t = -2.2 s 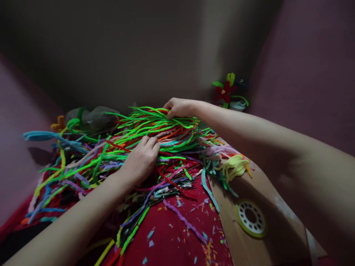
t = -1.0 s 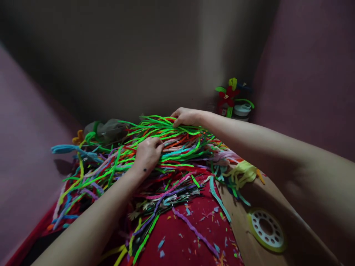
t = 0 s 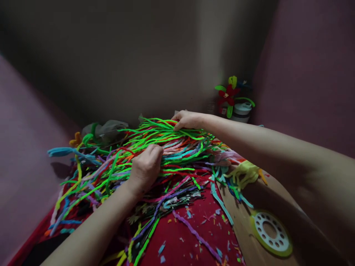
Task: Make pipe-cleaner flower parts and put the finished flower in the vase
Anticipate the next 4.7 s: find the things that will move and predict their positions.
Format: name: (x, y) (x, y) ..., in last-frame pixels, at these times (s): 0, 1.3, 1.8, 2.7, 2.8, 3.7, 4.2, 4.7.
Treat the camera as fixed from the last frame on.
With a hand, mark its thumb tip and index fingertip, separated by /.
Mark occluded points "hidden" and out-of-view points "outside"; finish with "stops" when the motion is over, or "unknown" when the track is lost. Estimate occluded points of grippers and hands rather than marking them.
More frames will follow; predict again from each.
pile of multicolored pipe cleaners: (147, 160) (148, 158) (146, 160) (147, 162) (148, 161) (151, 161) (152, 164) (146, 168)
pale pink pipe cleaner: hidden hidden hidden (139, 46) (148, 60) (234, 147) (242, 130) hidden
bright green pipe cleaner: hidden hidden (190, 122) (191, 92) (196, 95) hidden hidden hidden
left hand: (161, 153)/(164, 155) (162, 144)/(165, 144) (159, 143)/(161, 143) (165, 150)/(162, 148) (165, 150)/(161, 145) (168, 143)/(169, 144) (162, 140)/(164, 135) (122, 141)/(123, 130)
right hand: (175, 131)/(170, 129) (178, 129)/(165, 121) (162, 139)/(164, 140) (178, 83)/(176, 87) (184, 82)/(181, 85) (237, 145)/(244, 145) (244, 117)/(247, 120) (168, 130)/(167, 128)

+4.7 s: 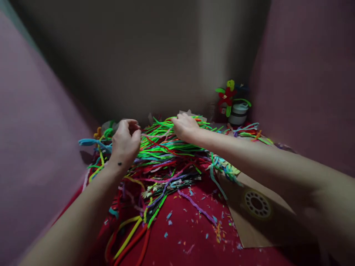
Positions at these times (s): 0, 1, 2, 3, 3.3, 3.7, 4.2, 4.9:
pile of multicolored pipe cleaners: (155, 155) (151, 152) (154, 149) stops
left hand: (138, 131)/(139, 123) (155, 160)/(158, 155) (160, 151)/(162, 149) (163, 146)/(161, 146) (161, 146)/(162, 147) (160, 148)/(161, 151) (157, 149)/(160, 150) (163, 156)/(163, 158)
right hand: (173, 125)/(173, 124) (175, 128)/(170, 127) (176, 121)/(169, 117) (178, 124)/(172, 121) (178, 125)/(172, 122) (177, 126)/(172, 124) (182, 142)/(167, 121) (180, 120)/(167, 117)

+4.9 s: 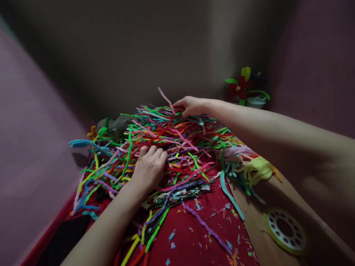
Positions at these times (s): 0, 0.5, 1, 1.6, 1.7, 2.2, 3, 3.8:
pile of multicolored pipe cleaners: (155, 150) (158, 149) (157, 147) (155, 153) (154, 153) (153, 156) (156, 155) (160, 156)
left hand: (165, 160)/(165, 161) (165, 161)/(166, 160) (159, 150)/(162, 139) (148, 152)/(152, 150) (146, 150)/(150, 148) (152, 153)/(152, 151) (152, 153)/(152, 151) (161, 155)/(158, 150)
right hand: (185, 117)/(170, 113) (185, 119)/(172, 116) (180, 125)/(168, 122) (171, 118)/(162, 115) (173, 114)/(164, 116) (214, 141)/(202, 142) (234, 229)/(224, 234) (229, 235)/(230, 242)

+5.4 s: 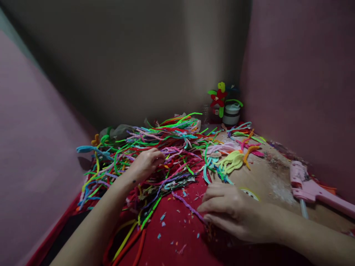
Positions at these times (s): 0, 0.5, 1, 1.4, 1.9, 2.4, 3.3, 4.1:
left hand: (164, 159)/(165, 161) (153, 139)/(155, 136) (151, 149)/(150, 155) (153, 157)/(152, 160) (143, 158)/(146, 160) (147, 161)/(144, 168) (147, 148)/(154, 141) (154, 159)/(159, 153)

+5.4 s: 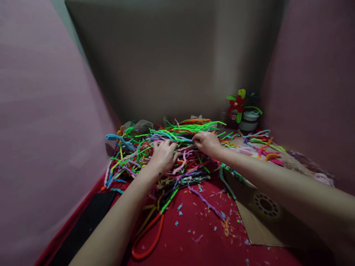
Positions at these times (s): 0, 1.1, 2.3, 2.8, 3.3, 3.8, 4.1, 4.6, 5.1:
lavender pipe cleaner: hidden hidden (169, 134) (175, 126) (175, 129) (175, 143) (168, 139) (175, 132) (169, 144)
left hand: (180, 153)/(179, 148) (180, 156)/(176, 150) (178, 151)/(173, 153) (174, 148)/(171, 147) (175, 151)/(172, 151) (166, 147)/(168, 144) (150, 137)/(150, 136) (159, 140)/(159, 140) (140, 148)/(140, 152)
right hand: (195, 140)/(193, 141) (190, 140)/(188, 140) (190, 142)/(194, 143) (191, 138)/(191, 140) (190, 140)/(192, 142) (189, 145)/(189, 144) (192, 149)/(188, 147) (186, 140)/(181, 133) (199, 129)/(198, 129)

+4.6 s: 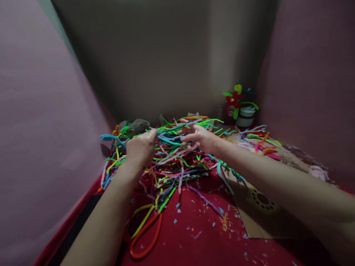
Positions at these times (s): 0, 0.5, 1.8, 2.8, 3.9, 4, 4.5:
lavender pipe cleaner: (171, 129) (166, 142) (233, 151) (230, 150) (234, 148) (225, 154) (213, 164)
left hand: (155, 138)/(155, 138) (135, 147)/(136, 151) (216, 178)/(210, 185) (215, 184)/(215, 191) (209, 180)/(204, 185) (196, 167)/(194, 162) (209, 172)/(207, 161)
right hand: (182, 138)/(177, 131) (195, 126)/(195, 126) (237, 125)/(239, 124) (226, 148)/(230, 147) (227, 143)/(230, 142) (225, 145)/(228, 143) (219, 155)/(222, 154)

